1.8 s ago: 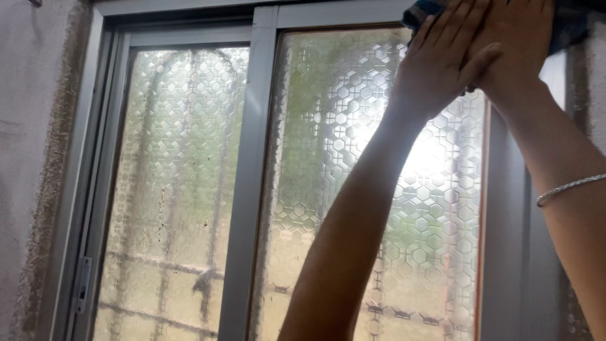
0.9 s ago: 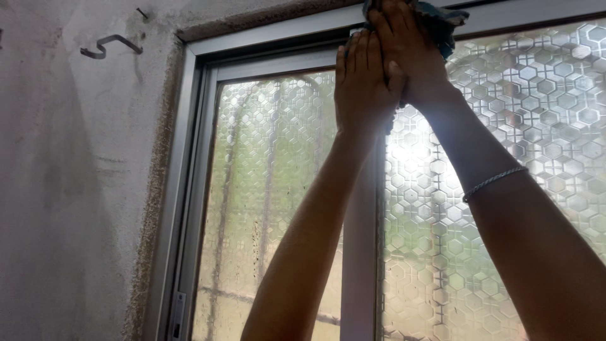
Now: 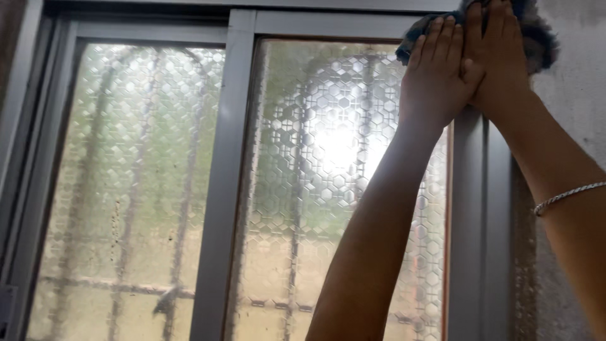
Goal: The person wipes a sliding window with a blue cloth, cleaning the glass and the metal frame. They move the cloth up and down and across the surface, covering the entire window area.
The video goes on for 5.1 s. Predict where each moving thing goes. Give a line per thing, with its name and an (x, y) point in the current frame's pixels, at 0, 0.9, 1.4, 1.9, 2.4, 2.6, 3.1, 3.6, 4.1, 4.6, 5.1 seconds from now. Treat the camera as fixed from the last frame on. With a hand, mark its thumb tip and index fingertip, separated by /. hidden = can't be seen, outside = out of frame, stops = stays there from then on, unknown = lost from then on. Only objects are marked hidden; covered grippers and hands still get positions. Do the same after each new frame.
blue patterned cloth: (478, 40) (501, 46) (483, 38) (496, 92) (503, 230) (494, 225) (507, 146) (513, 207) (488, 253) outside outside
left hand: (467, 61)/(455, 25) (496, 72)/(485, 34) (478, 59)/(466, 23) (488, 137)/(474, 90) (504, 299)/(482, 229) (494, 288)/(476, 223) (506, 203)/(491, 146) (515, 274)/(497, 210) (487, 305)/(469, 253) outside outside
right hand: (453, 60)/(476, 6) (467, 71)/(502, 18) (451, 57)/outside (463, 115)/(499, 73) (468, 248)/(503, 209) (461, 246)/(496, 206) (471, 166)/(512, 134) (478, 223)/(523, 194) (469, 271)/(486, 238) outside outside

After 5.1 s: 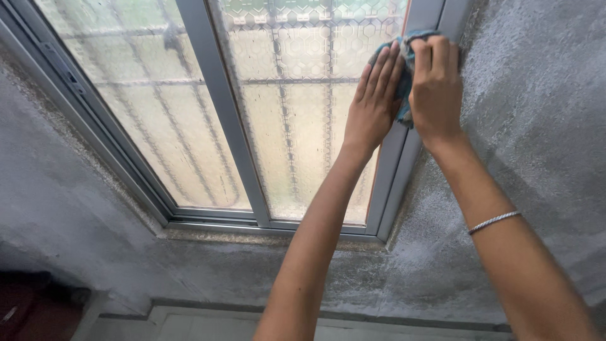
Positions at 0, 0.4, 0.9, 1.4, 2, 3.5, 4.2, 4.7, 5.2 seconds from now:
blue patterned cloth: (405, 66) (385, 150) (388, 130) (377, 194) (338, 124) (219, 151) (195, 106) (222, 165) (239, 191)
left hand: (401, 95)/(399, 56) (380, 171)/(381, 141) (387, 153)/(381, 127) (366, 220)/(372, 193) (281, 159)/(263, 128) (212, 174)/(211, 168) (184, 100)/(179, 86) (220, 164)/(213, 154) (238, 194)/(231, 183)
right hand: (420, 63)/(416, 47) (396, 152)/(390, 138) (394, 136)/(393, 124) (382, 198)/(381, 188) (297, 141)/(310, 113) (206, 163)/(198, 159) (191, 107)/(181, 89) (226, 166)/(224, 159) (242, 195)/(245, 188)

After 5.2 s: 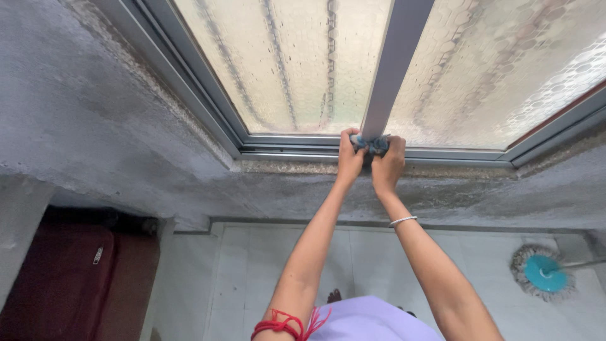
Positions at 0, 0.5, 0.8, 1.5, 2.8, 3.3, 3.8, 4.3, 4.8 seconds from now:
blue patterned cloth: (371, 145) (397, 71) outside hidden hidden hidden hidden hidden hidden
left hand: (366, 148)/(356, 133) (389, 57)/(369, 35) outside unknown
right hand: (379, 151)/(386, 142) (417, 67)/(432, 44) outside unknown

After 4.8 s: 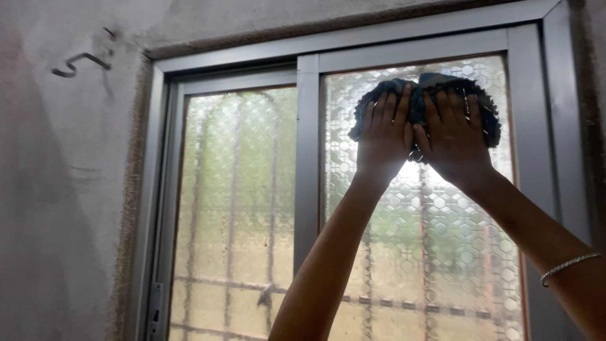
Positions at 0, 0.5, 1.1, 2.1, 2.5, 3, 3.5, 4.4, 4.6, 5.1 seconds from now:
blue patterned cloth: (422, 110) (502, 75) (479, 154) (288, 213) (312, 179) (335, 276) (473, 189) (526, 320) (518, 320) outside
left hand: (406, 122)/(403, 90) (488, 91)/(479, 56) (463, 167)/(463, 129) (279, 231)/(260, 200) (302, 192)/(287, 165) (321, 300)/(313, 265) (464, 214)/(439, 174) outside/(496, 303) outside/(491, 310) outside/(352, 338)
right hand: (419, 126)/(429, 94) (500, 87)/(518, 45) (472, 163)/(497, 128) (280, 228)/(287, 197) (304, 188)/(313, 162) (327, 292)/(336, 260) (473, 209)/(479, 172) (518, 339)/(530, 298) outside/(530, 308) outside

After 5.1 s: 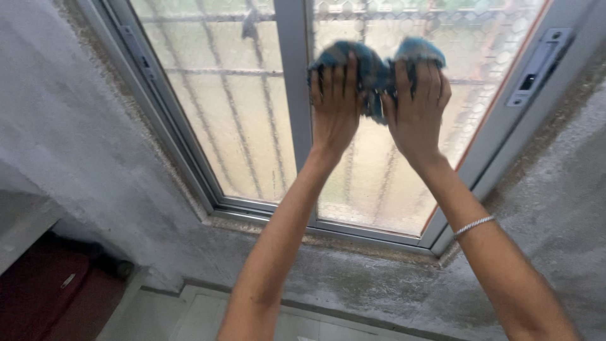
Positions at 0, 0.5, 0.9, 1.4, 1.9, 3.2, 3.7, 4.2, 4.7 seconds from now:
blue patterned cloth: (377, 76) (284, 116) (278, 116) (290, 161) (296, 192) (344, 208) (280, 187) (293, 205) (329, 213)
left hand: (367, 90)/(349, 57) (276, 125)/(259, 107) (271, 125)/(257, 102) (283, 173)/(270, 150) (295, 207)/(280, 186) (333, 227)/(339, 204) (266, 196)/(257, 177) (291, 219)/(279, 199) (312, 230)/(313, 215)
right hand: (385, 95)/(401, 64) (289, 124)/(283, 113) (277, 131)/(280, 114) (293, 170)/(291, 163) (300, 204)/(299, 195) (349, 216)/(348, 211) (292, 189)/(287, 182) (299, 218)/(295, 204) (328, 221)/(323, 209)

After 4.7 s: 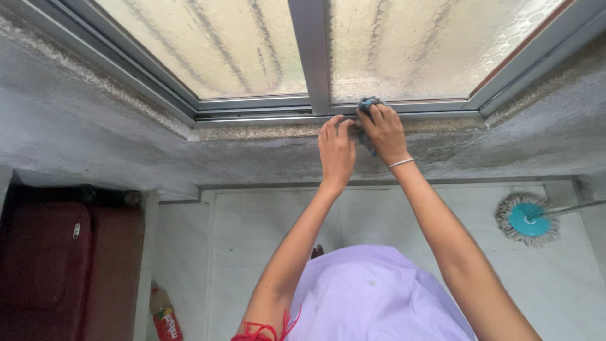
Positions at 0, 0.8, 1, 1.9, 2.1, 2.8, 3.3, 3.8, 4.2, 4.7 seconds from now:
blue patterned cloth: (367, 116) outside outside (566, 79) outside outside outside (335, 13) (314, 47) (292, 102)
left hand: (349, 142)/(349, 122) (467, 114)/(508, 75) (499, 100)/(547, 53) (482, 72)/(572, 11) (456, 70)/outside (391, 82)/(427, 27) (328, 28)/outside (308, 55)/(299, 40) (292, 89)/(289, 80) (285, 101)/(281, 88)
right hand: (366, 126)/(360, 110) (592, 68)/outside outside (530, 89)/(522, 65) outside outside outside (317, 45)/(296, 24) (299, 67)/(279, 55) (294, 75)/(289, 65)

